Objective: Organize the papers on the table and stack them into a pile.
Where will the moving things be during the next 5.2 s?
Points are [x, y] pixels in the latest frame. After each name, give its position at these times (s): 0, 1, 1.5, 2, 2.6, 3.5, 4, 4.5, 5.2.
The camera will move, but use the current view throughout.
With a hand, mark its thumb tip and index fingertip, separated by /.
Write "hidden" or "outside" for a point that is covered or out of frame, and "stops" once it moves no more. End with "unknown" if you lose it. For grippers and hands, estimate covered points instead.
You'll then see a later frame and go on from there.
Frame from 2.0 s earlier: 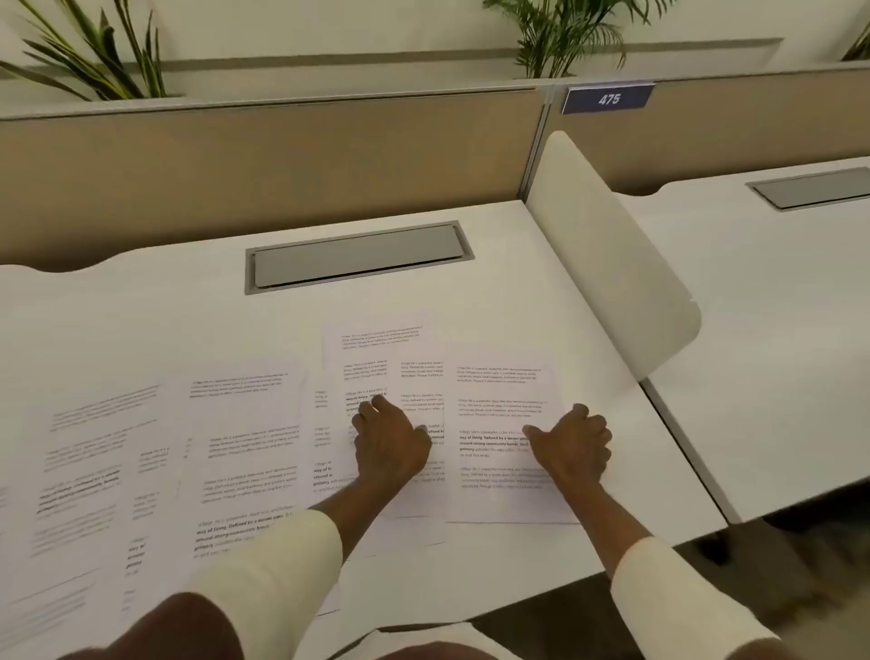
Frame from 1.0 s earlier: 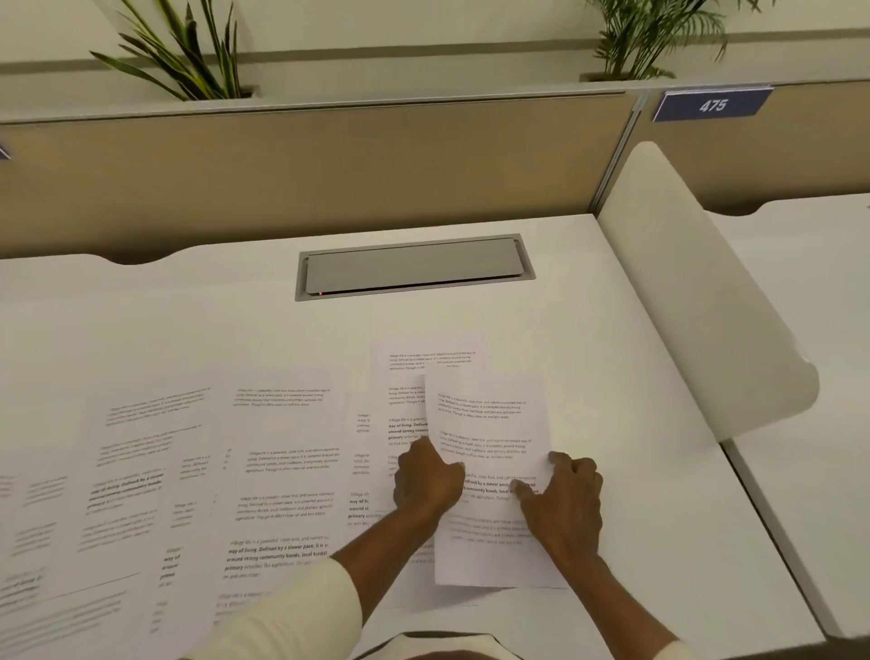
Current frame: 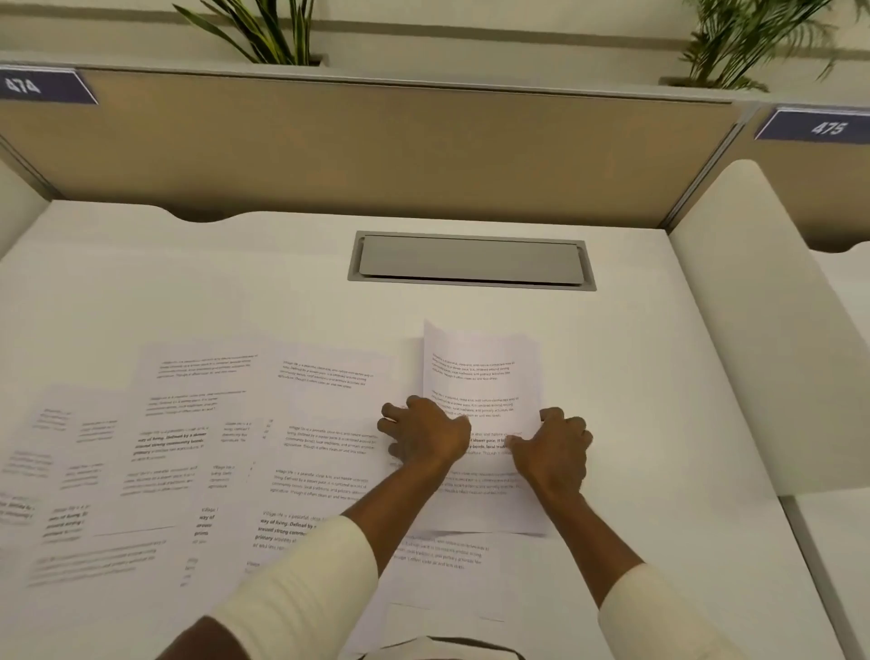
stack of printed papers: [484, 430] [498, 441] [470, 503] [467, 504] [460, 512] [344, 529] [327, 529] [316, 524] [278, 516]
left hand: [465, 419]/[421, 413] [476, 425]/[472, 405] [433, 482]/[422, 465] [443, 485]/[389, 455] [428, 481]/[425, 457] [304, 478]/[290, 462] [292, 490]/[253, 465] [279, 481]/[262, 467] [228, 472]/[211, 472]
right hand: [509, 440]/[542, 420] [532, 427]/[564, 429] [508, 487]/[535, 479] [491, 522]/[535, 481] [489, 529]/[523, 474] [381, 523]/[410, 499] [365, 541]/[410, 506] [354, 533]/[404, 491] [317, 509]/[361, 478]

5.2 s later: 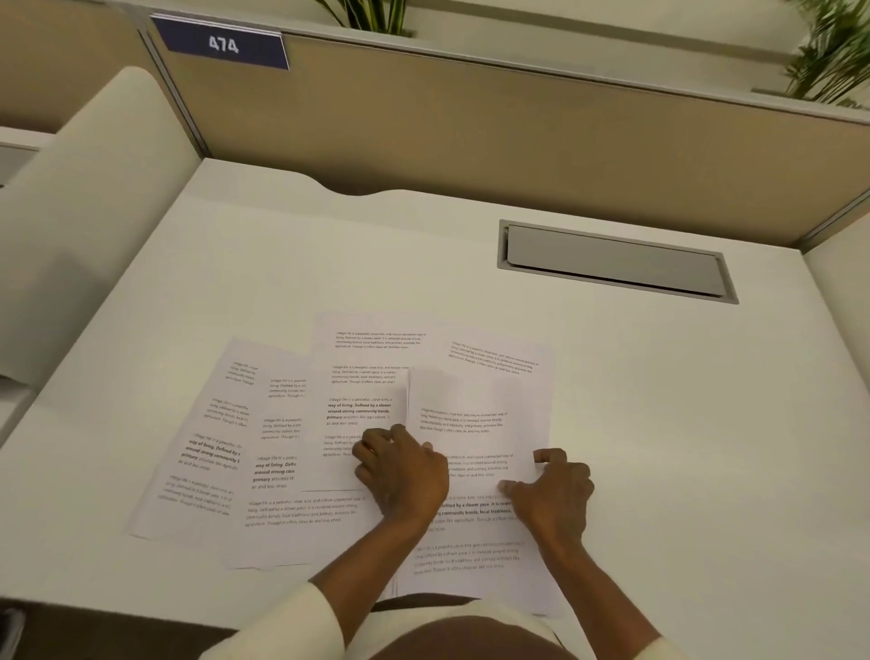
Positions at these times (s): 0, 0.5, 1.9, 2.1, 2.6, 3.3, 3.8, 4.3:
stack of printed papers: [469, 487] [467, 486] [597, 401] [676, 389] [689, 417] [635, 404] [392, 433] [343, 460]
printed paper sheet: [500, 381] [500, 381] [500, 381] [500, 381] [500, 381] [500, 381] [497, 423] [498, 430]
left hand: [425, 441]/[401, 438] [442, 444]/[390, 429] [523, 389]/[520, 364] [586, 365]/[590, 340] [611, 404]/[627, 379] [563, 390]/[570, 362] [352, 436]/[350, 407] [306, 469]/[298, 438]
right hand: [504, 484]/[539, 460] [514, 489]/[533, 457] [617, 445]/[640, 419] [678, 431]/[712, 410] [686, 445]/[741, 421] [642, 420]/[670, 409] [497, 430]/[547, 441] [512, 463]/[569, 428]

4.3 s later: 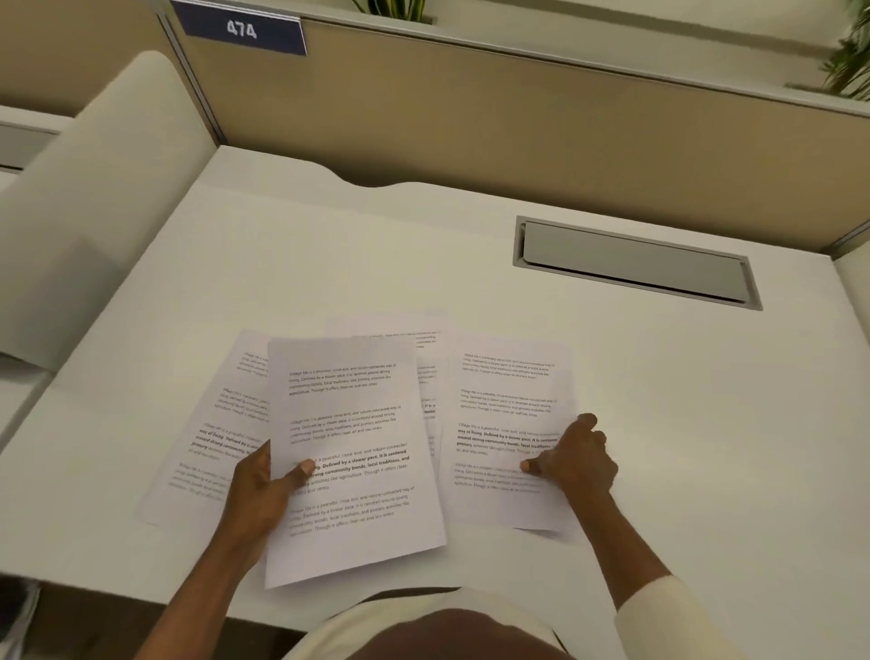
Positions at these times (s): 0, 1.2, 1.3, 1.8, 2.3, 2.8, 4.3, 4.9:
stack of printed papers: [351, 456] [322, 471] [342, 477] [321, 476] [270, 504] [281, 522] [248, 516] [245, 487]
printed paper sheet: [508, 433] [377, 419] [344, 453] hidden hidden hidden hidden hidden
printed paper sheet: [394, 354] [394, 354] [394, 354] [399, 399] [443, 417] [471, 414] hidden hidden
printed paper sheet: hidden hidden hidden hidden hidden [391, 424] [424, 426] [449, 405]
left hand: [313, 464]/[306, 432] [297, 478]/[294, 450] [289, 465]/[292, 446] [265, 472]/[261, 443] [203, 513]/[202, 487] [216, 539]/[216, 513] [193, 516]/[195, 483] [196, 483]/[192, 453]
right hand: [521, 466]/[581, 432] [477, 433]/[486, 407] [435, 457]/[446, 429] [419, 428]/[482, 407] [478, 449]/[516, 403] [500, 444]/[513, 430] [405, 456]/[475, 441] [472, 418]/[488, 411]

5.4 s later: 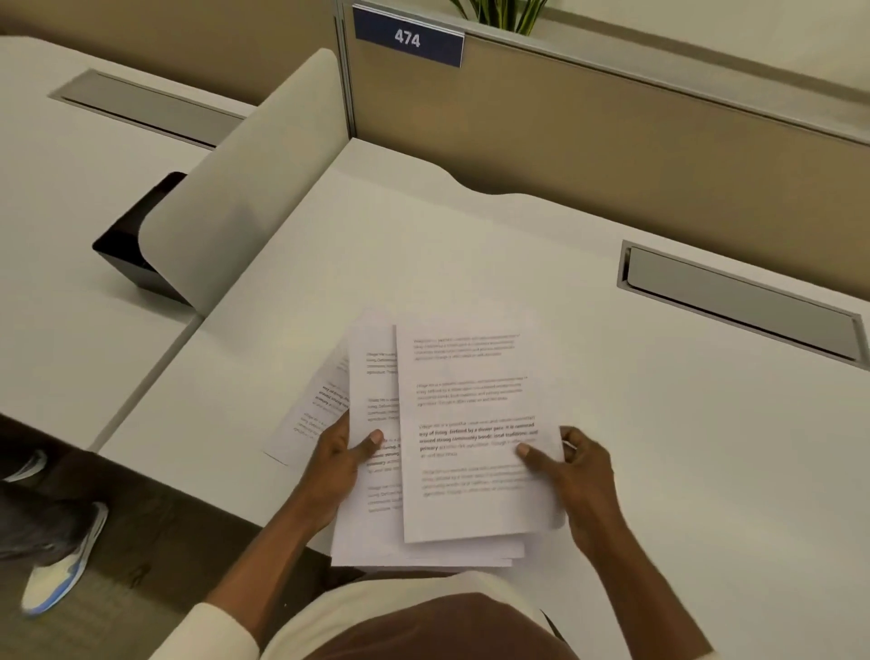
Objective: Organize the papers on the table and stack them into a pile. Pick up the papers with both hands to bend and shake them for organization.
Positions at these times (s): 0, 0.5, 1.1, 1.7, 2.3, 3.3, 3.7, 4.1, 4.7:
stack of printed papers: [421, 446] [495, 467] [499, 463] [484, 449] [417, 432] [405, 433] [412, 451] [466, 468] [617, 471]
printed paper sheet: [326, 406] [326, 406] [369, 415] [384, 429] hidden hidden hidden hidden hidden
left hand: [382, 433]/[384, 407] [457, 431]/[457, 411] [482, 460]/[426, 432] [432, 441]/[424, 415] [360, 420]/[351, 396] [380, 410]/[337, 411] [380, 418]/[377, 405] [444, 439]/[450, 424] [590, 448]/[588, 423]
right hand: [518, 450]/[535, 438] [525, 481]/[541, 461] [512, 478]/[562, 459] [503, 467]/[536, 452] [457, 454]/[481, 428] [451, 455]/[478, 428] [458, 460]/[484, 441] [508, 471]/[532, 472] [663, 490]/[684, 478]

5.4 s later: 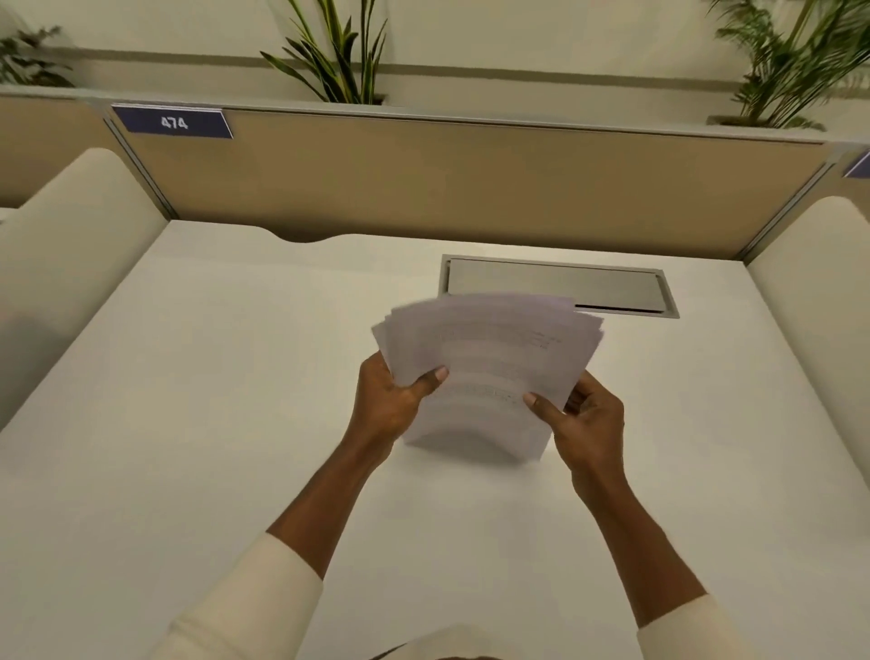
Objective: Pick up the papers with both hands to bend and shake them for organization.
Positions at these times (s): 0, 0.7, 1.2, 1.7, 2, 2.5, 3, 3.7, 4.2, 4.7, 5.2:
stack of printed papers: [485, 377] [501, 369] [501, 364] [503, 368] [507, 370] [505, 371] [504, 374] [507, 389] [464, 384] [497, 399] [516, 431]
left hand: [443, 367]/[432, 340] [460, 327]/[439, 308] [467, 312]/[454, 313] [476, 357]/[457, 327] [473, 357]/[459, 329] [465, 362]/[455, 335] [463, 369]/[451, 341] [456, 382]/[457, 357] [431, 396]/[423, 375] [446, 408]/[437, 391] [443, 398]/[446, 392]
right hand: [526, 400]/[540, 369] [530, 375]/[549, 349] [526, 366]/[545, 342] [522, 372]/[544, 348] [527, 379]/[554, 351] [523, 386]/[545, 363] [518, 389]/[542, 365] [523, 405]/[532, 387] [528, 431]/[529, 418] [532, 428]/[549, 411] [571, 436]/[573, 422]

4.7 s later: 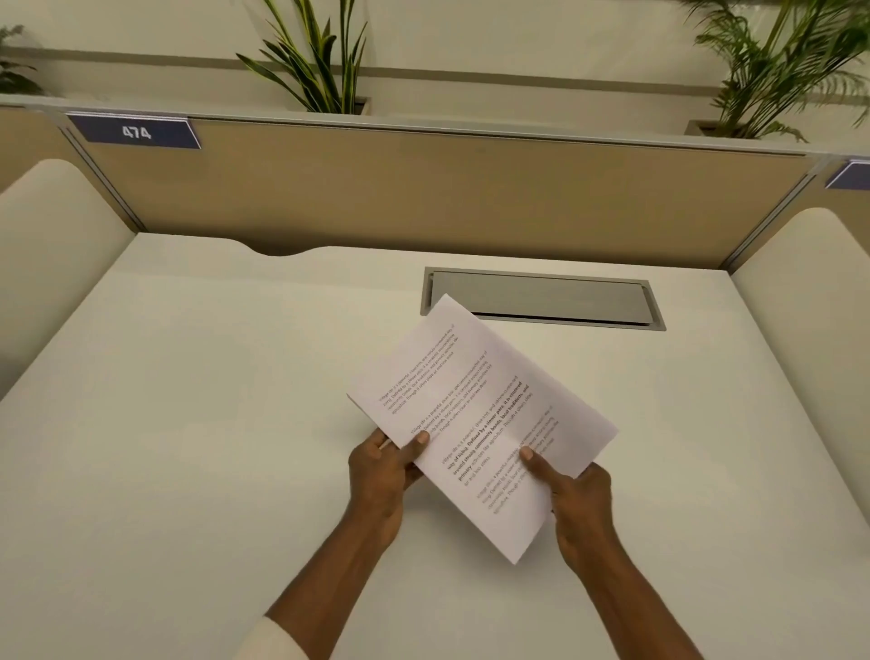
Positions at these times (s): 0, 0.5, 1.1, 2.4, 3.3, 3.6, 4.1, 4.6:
stack of printed papers: [481, 427] [501, 462] [491, 411] [480, 429] [508, 429] [514, 471] [511, 407] [504, 406]
left hand: [428, 439]/[418, 419] [423, 429]/[428, 420] [418, 414]/[410, 394] [407, 437]/[410, 416] [437, 471]/[425, 444] [430, 472]/[422, 451] [446, 408]/[456, 384] [443, 410]/[446, 381]
right hand: [518, 458]/[535, 439] [558, 468]/[560, 450] [537, 432]/[558, 412] [552, 450]/[557, 437] [527, 453]/[544, 429] [549, 473]/[549, 448] [542, 428]/[552, 419] [531, 421]/[542, 414]

